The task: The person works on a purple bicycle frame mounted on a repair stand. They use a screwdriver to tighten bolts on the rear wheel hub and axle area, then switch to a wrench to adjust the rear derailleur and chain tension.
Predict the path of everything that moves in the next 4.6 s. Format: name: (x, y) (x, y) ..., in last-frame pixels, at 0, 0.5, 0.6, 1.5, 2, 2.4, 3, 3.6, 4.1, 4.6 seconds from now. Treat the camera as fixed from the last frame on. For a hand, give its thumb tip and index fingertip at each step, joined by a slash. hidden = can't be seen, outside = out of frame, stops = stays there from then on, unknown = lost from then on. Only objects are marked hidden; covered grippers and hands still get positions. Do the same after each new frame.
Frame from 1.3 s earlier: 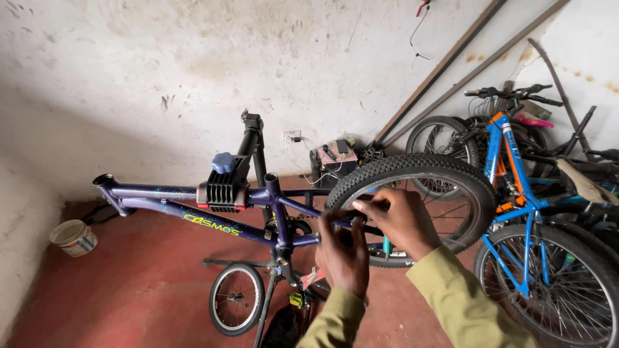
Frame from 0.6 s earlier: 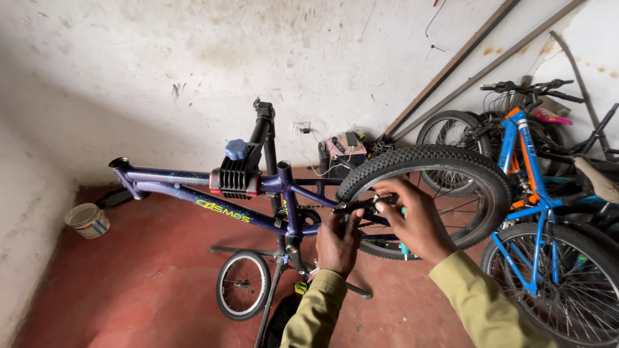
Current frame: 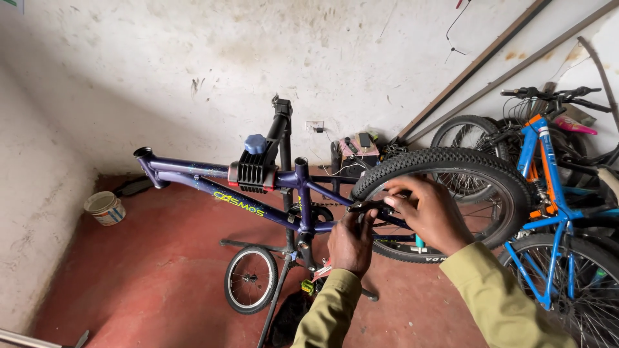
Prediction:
teal-handled Y wrench: (420, 241) (420, 247) (420, 245) (417, 239) (419, 240) (417, 236) (417, 236) (450, 241) (431, 251) (416, 259)
left hand: (377, 206)/(368, 228) (381, 208)/(367, 222) (382, 208)/(367, 221) (380, 208)/(368, 222) (378, 206)/(367, 220) (379, 207)/(368, 218) (378, 205)/(368, 219) (377, 206)/(371, 215) stops
right hand: (388, 195)/(386, 190) (393, 198)/(385, 194) (394, 198)/(387, 190) (391, 195)/(390, 192) (390, 193)/(392, 193) (388, 192)/(389, 188) (394, 192)/(385, 187) (424, 184)/(417, 203) (381, 204)/(390, 196) (388, 205)/(389, 195)

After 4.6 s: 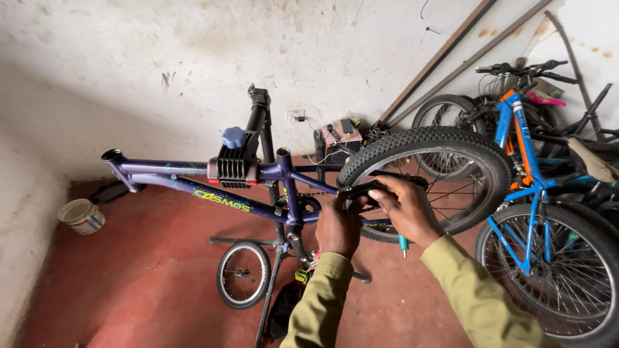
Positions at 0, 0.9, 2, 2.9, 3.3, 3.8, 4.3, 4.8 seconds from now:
teal-handled Y wrench: (403, 241) (356, 271) outside outside outside outside (306, 301) (368, 262)
red folding hex key tool: (314, 263) (334, 291) outside outside outside outside (277, 303) (338, 251)
black and silver V-brake assembly: (360, 190) (322, 224) outside outside outside outside outside hidden
left hand: (365, 196)/(357, 200) (279, 232)/(300, 235) outside outside outside outside (274, 298)/(253, 278) (345, 239)/(332, 211)
right hand: (373, 190)/(374, 180) (326, 237)/(324, 237) outside outside outside outside (302, 286)/(296, 261) (365, 237)/(368, 214)

